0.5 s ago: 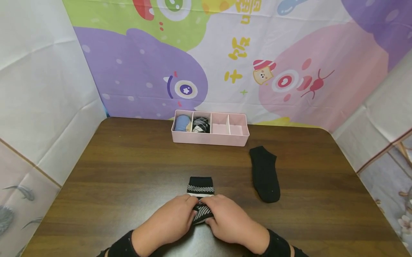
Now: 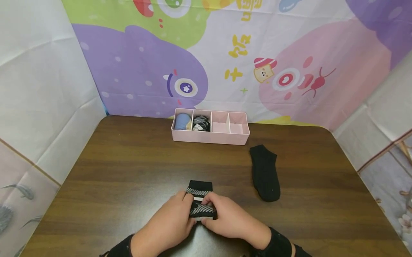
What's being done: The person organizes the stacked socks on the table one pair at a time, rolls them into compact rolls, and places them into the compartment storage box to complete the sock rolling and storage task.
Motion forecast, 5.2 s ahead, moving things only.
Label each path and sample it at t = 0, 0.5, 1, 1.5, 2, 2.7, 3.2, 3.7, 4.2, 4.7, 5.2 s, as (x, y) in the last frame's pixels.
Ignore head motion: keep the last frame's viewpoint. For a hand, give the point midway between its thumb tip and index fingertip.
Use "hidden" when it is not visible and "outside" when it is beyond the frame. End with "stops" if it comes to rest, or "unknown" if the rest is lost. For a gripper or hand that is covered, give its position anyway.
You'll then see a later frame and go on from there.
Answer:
black and white striped socks: (200, 204) (201, 206) (199, 205) (200, 205) (199, 206) (201, 212) (201, 212) (201, 210) (201, 207) stops
right hand: (200, 209) (200, 208) (198, 206) (199, 204) (199, 207) (196, 208) (197, 211) (199, 210) (200, 206) (198, 200) (199, 201)

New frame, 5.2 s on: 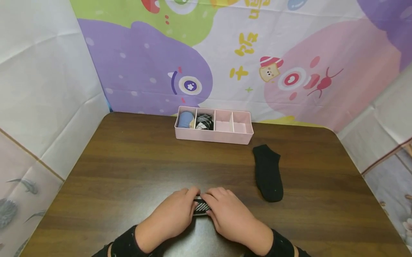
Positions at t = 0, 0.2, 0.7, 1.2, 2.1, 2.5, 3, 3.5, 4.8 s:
black and white striped socks: (202, 206) (202, 205) (201, 200) (203, 199) (211, 201) (212, 201) (212, 205) (211, 205) (215, 195)
left hand: (196, 198) (196, 200) (195, 195) (196, 200) (207, 213) (206, 213) (184, 139) (177, 117) (177, 122)
right hand: (202, 200) (202, 199) (202, 195) (205, 193) (208, 196) (209, 199) (209, 200) (208, 199) (213, 189)

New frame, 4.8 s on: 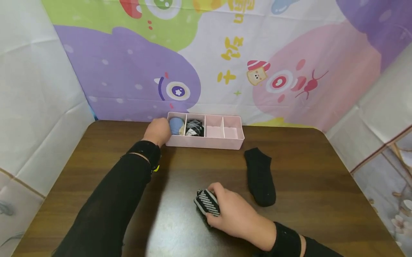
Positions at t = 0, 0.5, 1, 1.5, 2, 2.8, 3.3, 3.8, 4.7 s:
black and white striped socks: (207, 203) (210, 136) (212, 122) (207, 123) (208, 124) (208, 124) (208, 125) (212, 128) (212, 128)
left hand: (166, 129) (166, 130) (166, 130) (166, 131) (166, 131) (166, 130) (166, 124) (222, 147) (247, 197)
right hand: (205, 197) (209, 136) (214, 119) (211, 119) (207, 130) (207, 129) (209, 128) (242, 139) (248, 165)

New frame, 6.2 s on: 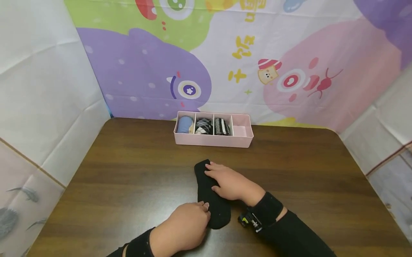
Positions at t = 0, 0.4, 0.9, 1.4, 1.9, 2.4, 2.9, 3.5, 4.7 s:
left hand: (207, 216) (207, 215) (207, 216) (207, 213) (206, 210) (204, 209) (207, 211) (201, 208) (202, 208)
right hand: (206, 177) (206, 190) (213, 217) (215, 212) (211, 211) (211, 215) (212, 207) (209, 211) (209, 212)

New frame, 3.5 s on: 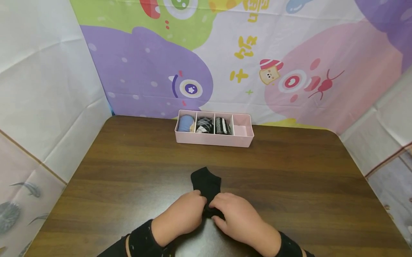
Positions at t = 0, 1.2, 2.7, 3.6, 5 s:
black ankle socks: (208, 190) (209, 193) (210, 193) (211, 193) (211, 199)
right hand: (209, 209) (209, 210) (210, 202) stops

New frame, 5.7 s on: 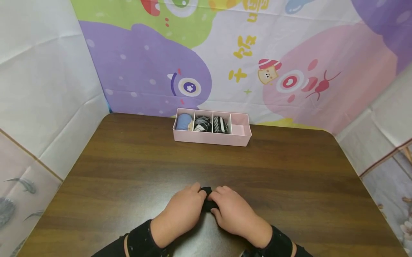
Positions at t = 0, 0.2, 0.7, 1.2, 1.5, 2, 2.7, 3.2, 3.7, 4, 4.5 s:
black ankle socks: (208, 200) (209, 203) (211, 206) (210, 205) (209, 204) (210, 204) (210, 204) (208, 197) (210, 198) (214, 200) (217, 199)
left hand: (201, 198) (201, 199) (201, 201) (201, 199) (199, 200) (199, 198) (203, 201) (203, 200) (207, 204) (211, 209) (212, 207)

